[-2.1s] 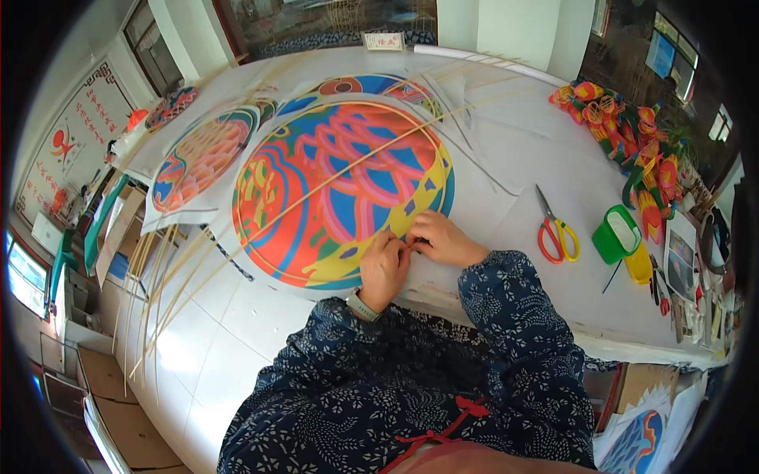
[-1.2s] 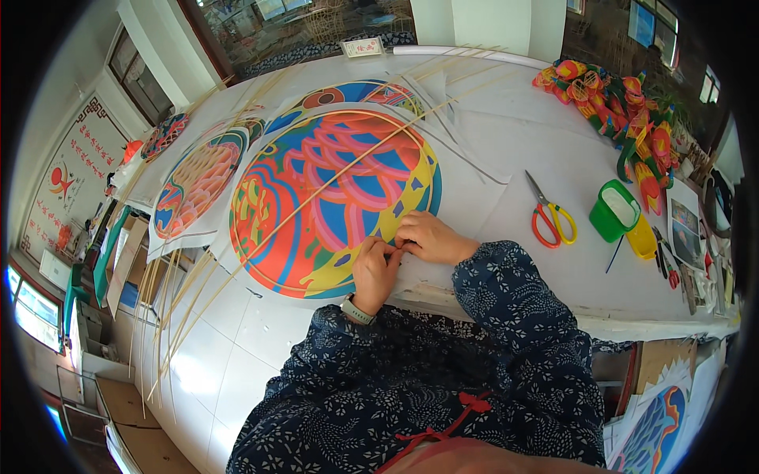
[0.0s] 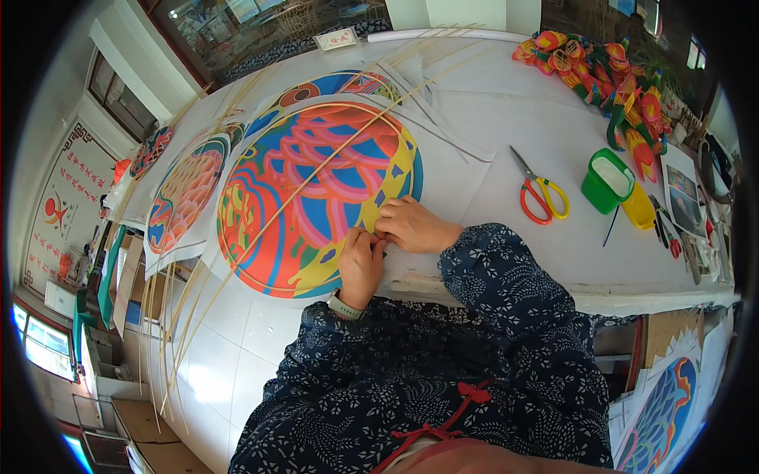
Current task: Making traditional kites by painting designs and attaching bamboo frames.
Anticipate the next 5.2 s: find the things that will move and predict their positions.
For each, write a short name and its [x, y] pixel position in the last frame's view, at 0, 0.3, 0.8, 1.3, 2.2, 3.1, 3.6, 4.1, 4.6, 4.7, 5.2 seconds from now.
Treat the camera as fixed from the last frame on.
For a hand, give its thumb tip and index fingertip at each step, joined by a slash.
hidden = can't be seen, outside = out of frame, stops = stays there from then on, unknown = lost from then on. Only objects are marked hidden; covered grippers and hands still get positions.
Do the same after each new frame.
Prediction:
right hand: [387, 241]/[385, 235] [384, 239]/[386, 235] [385, 242]/[386, 235] [393, 233]/[390, 230] [391, 241]/[388, 236] [398, 230]/[396, 225] [396, 235]/[395, 229] [387, 242]/[386, 238] [387, 243]/[386, 236] [386, 243]/[386, 236] [392, 240]/[391, 234]

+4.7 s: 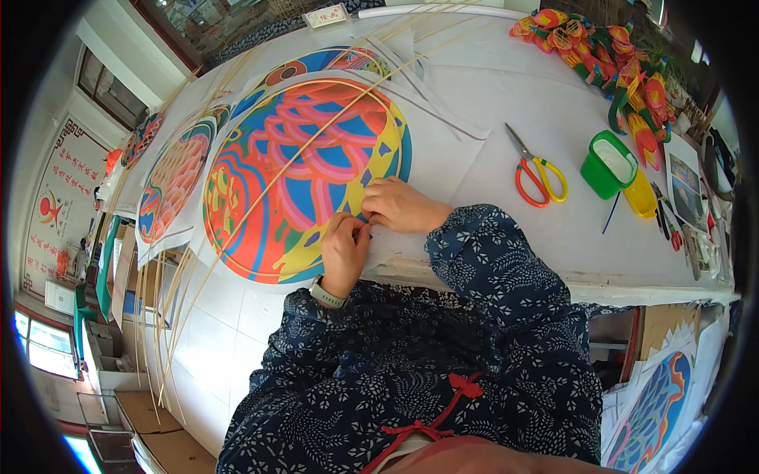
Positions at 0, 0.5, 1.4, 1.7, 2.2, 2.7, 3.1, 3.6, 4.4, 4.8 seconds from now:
round kite panel with orange, pink and blue fish-scale design: [305, 178] [308, 179] [310, 187] [310, 186] [307, 187] [309, 184] [311, 186] [305, 186] [310, 194] [265, 179]
left hand: [366, 227]/[360, 228] [365, 227]/[360, 227] [370, 227]/[366, 224] [369, 228]/[365, 225] [367, 231]/[364, 228] [371, 229]/[366, 228] [369, 228]/[365, 228] [341, 246]/[333, 240] [207, 336]/[209, 335] [168, 344]/[167, 339]
right hand: [372, 224]/[372, 217] [378, 221]/[376, 215] [379, 221]/[374, 216] [385, 217]/[379, 212] [389, 230]/[374, 225] [381, 223]/[376, 216] [386, 217]/[382, 211] [390, 231]/[375, 223] [439, 136]/[428, 123] [475, 137]/[465, 126]

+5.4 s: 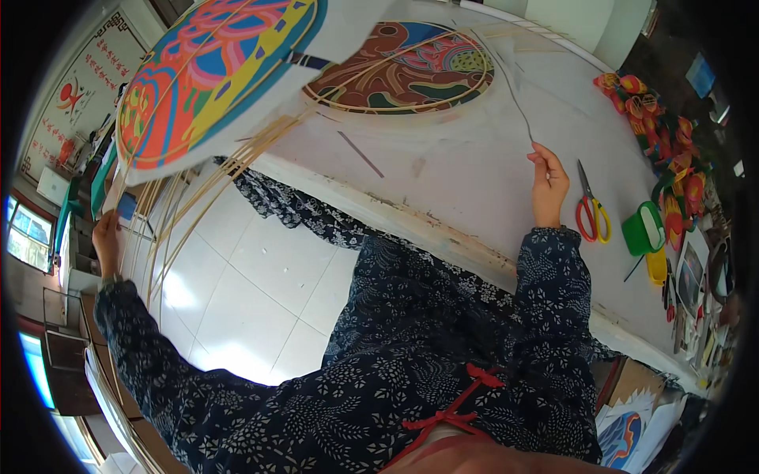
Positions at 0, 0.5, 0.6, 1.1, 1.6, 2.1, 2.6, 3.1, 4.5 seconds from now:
round kite panel with orange, pink and blue fish-scale design: [213, 71] [220, 82] [237, 88] stops
round kite panel with brown, blue and green design: [401, 69] [401, 69] [401, 69] [388, 74] [408, 66] [436, 149] [416, 144] [414, 149] [429, 141]
left hand: [114, 212]/[118, 212] [153, 155]/[151, 154] [170, 153]/[166, 146] [293, 119]/[290, 120] [286, 114]/[284, 115] [268, 191]/[268, 191] [319, 236]/[314, 224] [382, 241]/[391, 238] [472, 215]/[474, 211]
right hand: [539, 156]/[534, 145] [525, 157]/[520, 145] [527, 158]/[522, 147] [526, 160]/[522, 150] [519, 172]/[516, 163] [626, 271]/[628, 263] [587, 214]/[589, 198] [589, 220]/[593, 205] [659, 252]/[662, 252]

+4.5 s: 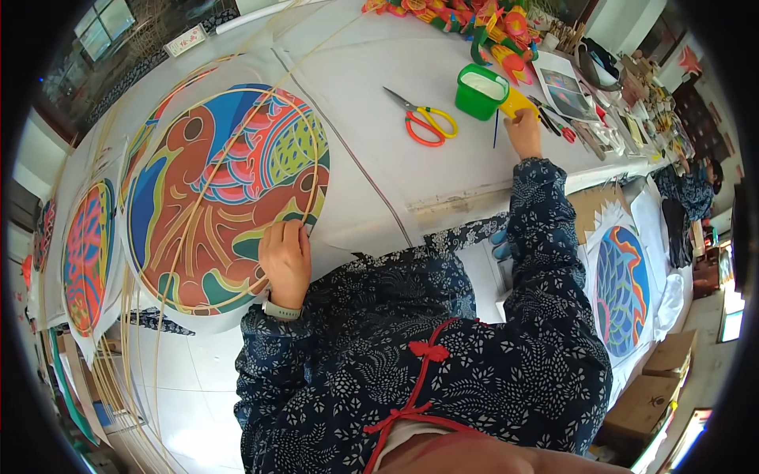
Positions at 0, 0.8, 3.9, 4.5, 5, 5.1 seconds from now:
thin blue glue brush: [496, 128] [505, 73] [336, 173] [464, 135] [487, 140] [491, 142]
right hand: [512, 110]/[515, 107] [498, 73]/[498, 78] [325, 188]/[323, 195] [440, 121]/[434, 117] [519, 136]/[516, 118] [507, 126]/[501, 109]

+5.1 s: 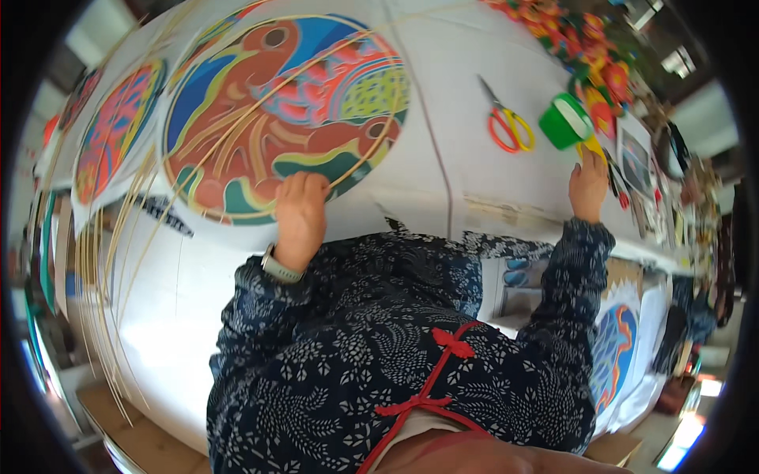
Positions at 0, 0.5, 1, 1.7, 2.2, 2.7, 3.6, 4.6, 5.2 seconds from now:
round kite panel with brown, blue and green design: [285, 116] [280, 125] [279, 129] [277, 127] [270, 124] [271, 124] [263, 126] stops
thin blue glue brush: [568, 170] [580, 181] stops
left hand: [320, 190]/[320, 186] [323, 182]/[322, 179] [322, 187]/[322, 182] [345, 190]/[354, 167] [344, 185]/[350, 165] [341, 177]/[346, 168] [352, 170]/[347, 167] stops
right hand: [577, 165]/[578, 147] [366, 180]/[362, 179] [369, 160]/[363, 162] [366, 159]/[363, 166] [373, 162]/[374, 165] [363, 164]/[361, 158] stops

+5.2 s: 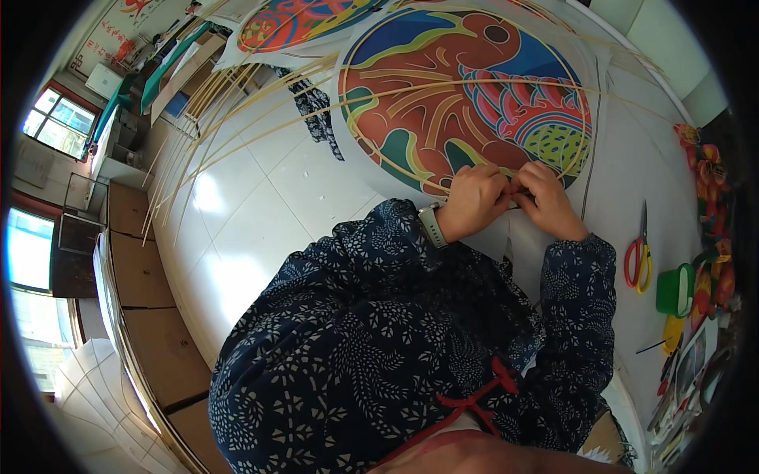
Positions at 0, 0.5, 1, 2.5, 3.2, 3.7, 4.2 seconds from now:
round kite panel with brown, blue and green design: [465, 102] [465, 100] [464, 102] [474, 116] stops
left hand: [506, 198]/[501, 193] [505, 197]/[502, 192] [506, 199]/[503, 194] [497, 198]/[496, 177] [502, 198]/[503, 191] stops

